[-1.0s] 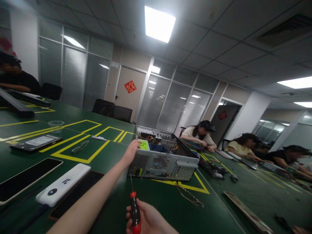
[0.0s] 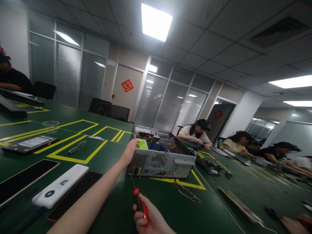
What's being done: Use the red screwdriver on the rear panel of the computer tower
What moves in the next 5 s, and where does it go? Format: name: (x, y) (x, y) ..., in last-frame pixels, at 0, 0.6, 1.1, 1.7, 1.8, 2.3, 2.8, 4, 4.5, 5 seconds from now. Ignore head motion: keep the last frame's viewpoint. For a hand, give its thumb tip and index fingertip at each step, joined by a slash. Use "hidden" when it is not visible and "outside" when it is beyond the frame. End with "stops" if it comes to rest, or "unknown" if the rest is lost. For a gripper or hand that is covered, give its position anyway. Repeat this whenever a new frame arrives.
red and black screwdriver: (138, 198) (137, 200) (138, 198) (165, 174) (167, 175) (163, 177) stops
right hand: (138, 195)/(137, 204) (137, 196)/(133, 204) (138, 193)/(137, 203) (167, 183)/(163, 170) (169, 185)/(166, 171) (164, 185)/(161, 174) (166, 186)/(163, 175) (166, 185)/(163, 173) (166, 185)/(163, 175) (170, 190)/(164, 178)

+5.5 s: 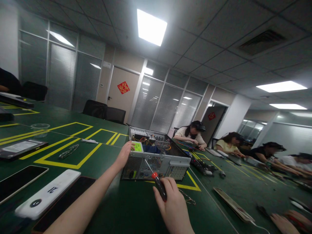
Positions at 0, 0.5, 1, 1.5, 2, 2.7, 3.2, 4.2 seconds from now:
right hand: (157, 188)/(157, 182) (158, 187)/(157, 180) (157, 190)/(155, 179) (156, 189)/(155, 179) (158, 191)/(156, 178) (163, 183)/(160, 175) (158, 186)/(159, 188) (159, 190)/(154, 179)

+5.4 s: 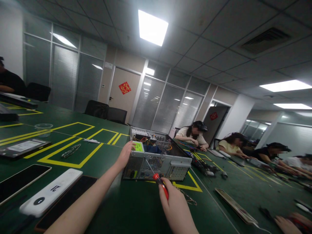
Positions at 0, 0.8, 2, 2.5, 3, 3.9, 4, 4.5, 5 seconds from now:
red and black screwdriver: (158, 179) (146, 179) (131, 185) (135, 184) (140, 180) (138, 182) (139, 182) (136, 181) (135, 198)
right hand: (161, 186)/(158, 180) (149, 189)/(146, 176) (137, 210)/(124, 193) (135, 189)/(131, 193) (140, 187)/(135, 193) (138, 186)/(134, 190) (139, 187)/(134, 189) (141, 186)/(128, 190) (137, 228)/(128, 216)

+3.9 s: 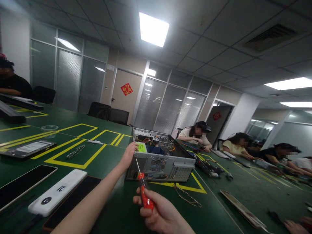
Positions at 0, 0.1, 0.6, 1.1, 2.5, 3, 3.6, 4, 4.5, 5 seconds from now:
red and black screwdriver: (142, 183) (143, 182) (140, 181) (139, 199) (145, 207) (145, 208) (143, 208) (147, 205) (141, 207) (147, 206)
right hand: (142, 187)/(138, 191) (143, 187)/(138, 190) (145, 187)/(133, 191) (141, 229)/(132, 217) (143, 209)/(139, 220) (141, 209)/(140, 222) (142, 225)/(137, 219) (143, 212)/(144, 218) (144, 228)/(138, 214) (151, 210)/(144, 205)

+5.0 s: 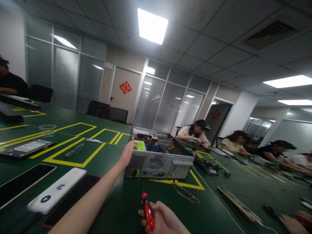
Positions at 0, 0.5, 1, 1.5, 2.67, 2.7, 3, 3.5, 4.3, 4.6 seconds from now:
red and black screwdriver: (146, 203) (146, 202) (141, 204) (147, 186) (140, 183) (140, 183) (143, 180) (143, 180) (139, 185) (142, 183)
right hand: (151, 206)/(143, 202) (144, 212)/(144, 210) (145, 217)/(137, 207) (146, 205)/(145, 185) (142, 181)/(135, 189) (141, 182)/(134, 188) (146, 181)/(140, 189) (147, 179)/(141, 187) (140, 183)/(132, 189) (142, 182)/(140, 189)

